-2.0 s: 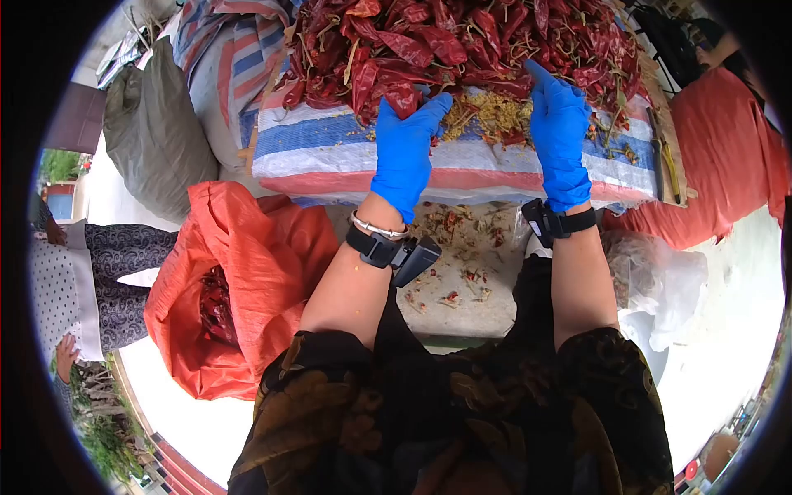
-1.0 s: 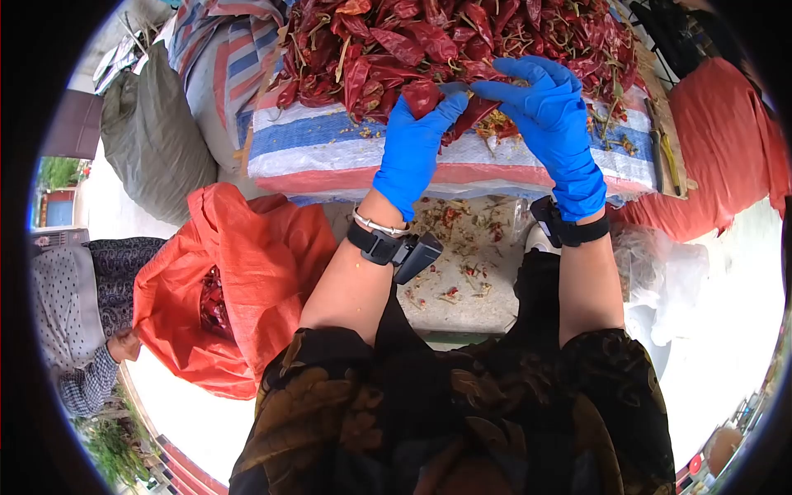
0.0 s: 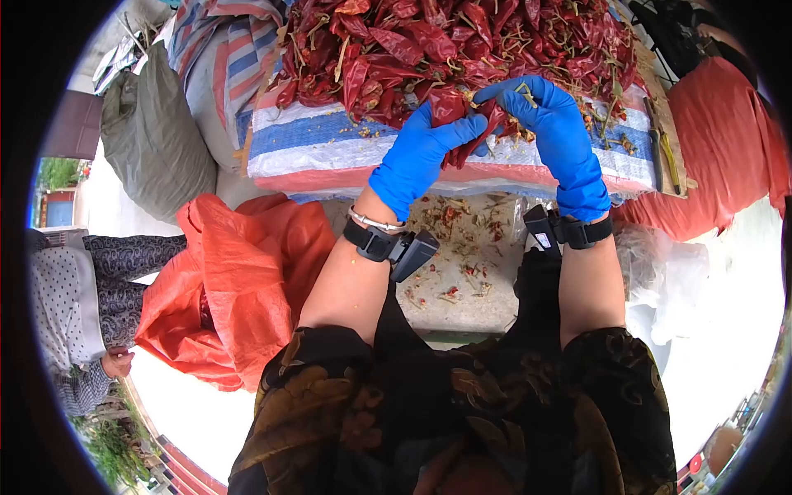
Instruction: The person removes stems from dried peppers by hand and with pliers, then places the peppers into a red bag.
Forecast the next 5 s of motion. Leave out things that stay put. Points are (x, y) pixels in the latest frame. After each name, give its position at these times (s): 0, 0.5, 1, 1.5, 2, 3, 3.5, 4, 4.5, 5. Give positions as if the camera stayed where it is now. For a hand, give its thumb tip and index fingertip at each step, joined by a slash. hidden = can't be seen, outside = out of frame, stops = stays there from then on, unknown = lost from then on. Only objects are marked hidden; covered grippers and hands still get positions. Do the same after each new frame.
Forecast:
bunch of dried red peppers: (449, 106) (455, 116) (432, 104) (389, 95) (394, 97) (389, 99) (376, 99) (387, 100) (438, 103) (444, 117)
left hand: (483, 123)/(474, 108) (481, 124)/(470, 99) (463, 102)/(444, 90) (434, 98)/(407, 79) (436, 100)/(416, 82) (425, 99)/(417, 80) (415, 98)/(402, 81) (431, 100)/(417, 80) (461, 113)/(447, 89) (475, 128)/(464, 106)
right hand: (502, 97)/(493, 94) (500, 95)/(491, 97) (564, 74)/(548, 78) (557, 92)/(562, 55) (496, 93)/(497, 77) (499, 86)/(498, 55) (485, 92)/(477, 70) (475, 85)/(476, 84) (485, 89)/(482, 85) (492, 96)/(480, 89)

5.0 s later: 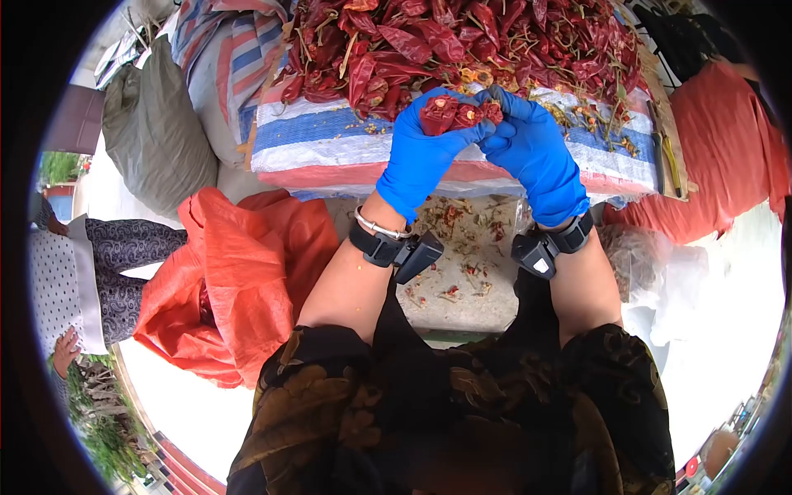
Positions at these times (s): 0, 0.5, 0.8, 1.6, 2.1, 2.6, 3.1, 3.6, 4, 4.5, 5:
bunch of dried red peppers: (453, 115) (449, 105) (460, 115) (436, 112) (209, 308) (154, 397) (203, 305) hidden hidden hidden hidden
left hand: (484, 127)/(473, 104) (485, 123)/(480, 100) (499, 134)/(488, 113) (481, 117)/(465, 115) (239, 297)/(237, 282) (155, 386)/(155, 376) (215, 308)/(194, 296) (186, 301)/(173, 301) (149, 321)/(135, 319) (357, 147)/(326, 117) (455, 85)/(423, 60)
right hand: (500, 96)/(488, 89) (498, 92)/(492, 90) (503, 101)/(491, 106) (614, 111)/(630, 95) (668, 146)/(664, 137) (675, 138)/(671, 116) (703, 242)/(698, 208) (696, 258)/(694, 231) (705, 280)/(708, 253) (674, 255)/(674, 223) (612, 159)/(612, 137)

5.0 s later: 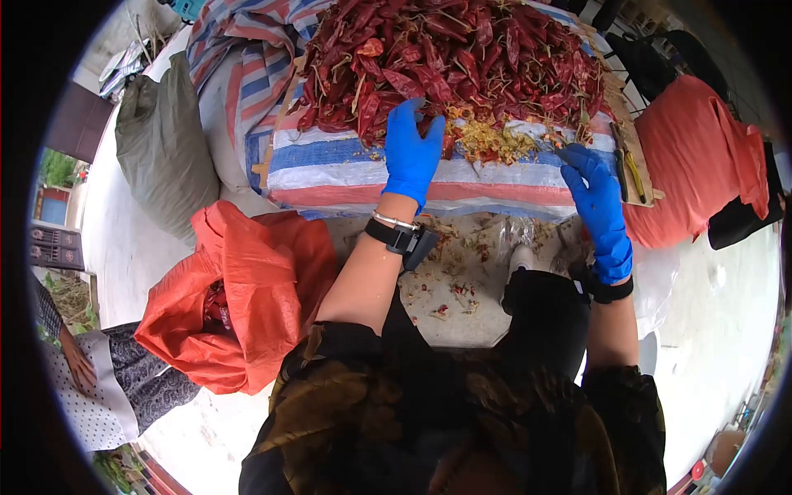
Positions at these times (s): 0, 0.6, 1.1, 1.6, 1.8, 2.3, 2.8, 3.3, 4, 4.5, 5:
plump dried red pepper: hidden (423, 76) (474, 122) (494, 138) (491, 141) (492, 147) (487, 142) (446, 133) (424, 130) (424, 127) (467, 141)
left hand: (444, 120)/(420, 100) (444, 89)/(410, 61) (482, 136)/(463, 105) (501, 150)/(486, 108) (496, 156)/(487, 134) (493, 153)/(494, 149) (487, 143)/(491, 143) (459, 134)/(448, 122) (438, 132)/(434, 123) (439, 126)/(430, 115) (478, 147)/(479, 136)
right hand: (568, 171)/(567, 153) (531, 148)/(527, 134) (500, 146)/(504, 118) (512, 140)/(512, 139) (505, 143)/(505, 142) (512, 141)/(505, 141) (528, 136)/(521, 137) (532, 130)/(542, 107) (500, 113)/(498, 100) (456, 153)/(446, 141) (487, 137)/(486, 132)

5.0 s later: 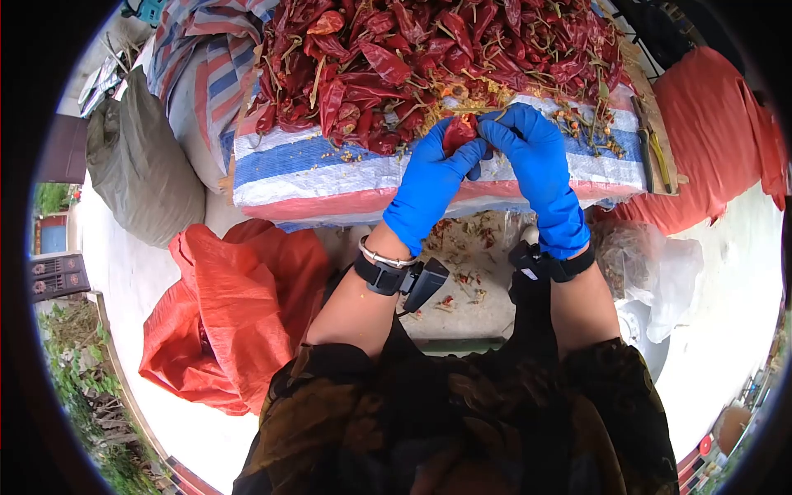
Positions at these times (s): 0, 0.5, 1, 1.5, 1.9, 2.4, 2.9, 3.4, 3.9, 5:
plump dried red pepper: (459, 134) (451, 132) (437, 123) (421, 126) (437, 134) (465, 147) (439, 137) (434, 129) (435, 127) (437, 94)
slim dried red pepper: hidden hidden hidden (510, 68) (481, 127) (483, 125) (482, 128) (480, 128) (466, 126) (464, 86)
left hand: (476, 142)/(476, 125) (470, 142)/(470, 125) (467, 134)/(459, 111) (451, 138)/(446, 118) (464, 134)/(455, 120) (477, 134)/(464, 122) (483, 141)/(465, 133) (477, 134)/(461, 126) (483, 133)/(469, 103) (483, 95)/(479, 82)
right hand: (486, 128)/(485, 120) (537, 101)/(527, 97) (526, 97)/(519, 64) (526, 95)/(527, 73) (484, 142)/(479, 105) (502, 127)/(504, 120) (512, 123)/(503, 124) (514, 119)/(504, 120) (572, 108)/(590, 78) (572, 60)/(568, 50)

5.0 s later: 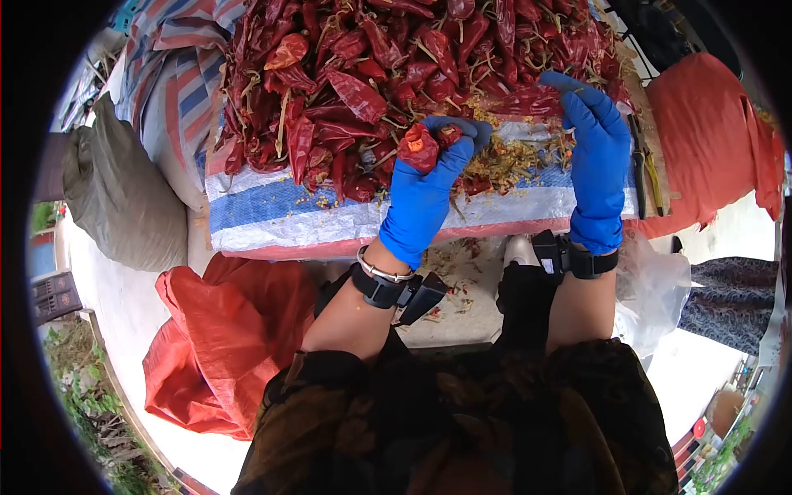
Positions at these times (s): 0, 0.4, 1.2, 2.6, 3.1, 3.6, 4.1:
plump dried red pepper: (418, 147) (434, 149) (426, 156) (448, 192) (435, 158) (419, 160) (414, 169)
slim dried red pepper: (449, 136) (460, 147) (456, 147) (456, 165) (463, 151) (449, 153) (443, 162)
long dried red pepper: (526, 101) (481, 147) (492, 141) (477, 144) (496, 142) (483, 149) (476, 161)
left hand: (471, 148)/(467, 130) (485, 160)/(467, 135) (486, 147)/(464, 137) (484, 165)/(462, 139) (492, 156)/(474, 137) (481, 151)/(472, 138) (466, 160)/(462, 149)
right hand: (576, 99)/(574, 86) (501, 146)/(490, 133) (510, 123)/(484, 115) (499, 128)/(489, 131) (525, 121)/(510, 122) (534, 115)/(545, 90) (643, 150)/(657, 136)

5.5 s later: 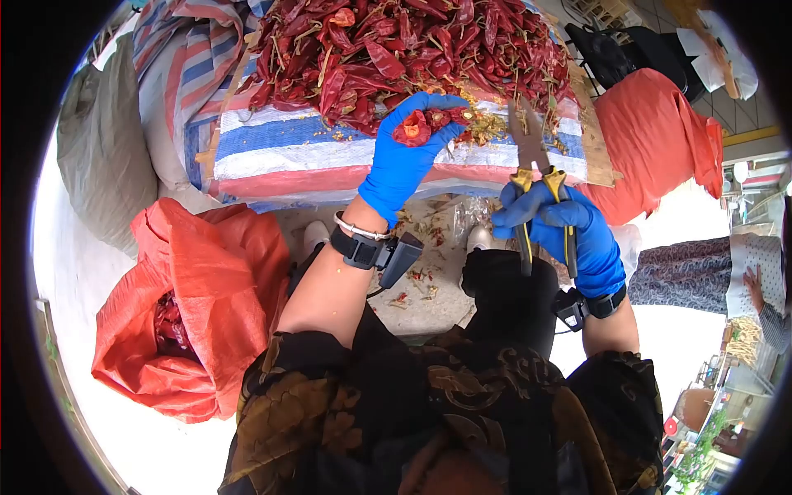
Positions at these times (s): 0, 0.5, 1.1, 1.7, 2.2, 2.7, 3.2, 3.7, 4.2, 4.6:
plump dried red pepper: (412, 129) (434, 155) (433, 158) (448, 155) (462, 165) (453, 166) (456, 170) (468, 182) (441, 145) (438, 135)
slim dried red pepper: (438, 119) hidden hidden hidden hidden hidden hidden hidden (465, 144) (461, 136)
long dried red pepper: (459, 116) (464, 132) (465, 135) (476, 143) (491, 158) (487, 155) (488, 163) (502, 181) (485, 148) (478, 136)
yellow-handled pliers: (537, 177) (518, 207) (521, 202) (528, 211) (542, 226) (537, 222) (539, 230) (558, 245) (559, 234) (591, 172)
left hand: (460, 127)/(457, 106) (452, 138)/(462, 118) (459, 143)/(467, 124) (455, 148)/(467, 127) (477, 165)/(492, 147) (476, 165)/(483, 139) (471, 170)/(486, 150) (480, 177)/(491, 163) (478, 155)/(480, 138) (477, 145)/(473, 134)
right hand: (565, 213)/(529, 210) (547, 231)/(497, 232) (551, 208)/(505, 233) (545, 216)/(540, 260) (559, 236)/(547, 275) (561, 222)/(533, 262) (561, 230)/(556, 277) (580, 247)/(573, 293) (575, 256)/(549, 268) (579, 179)/(574, 186)

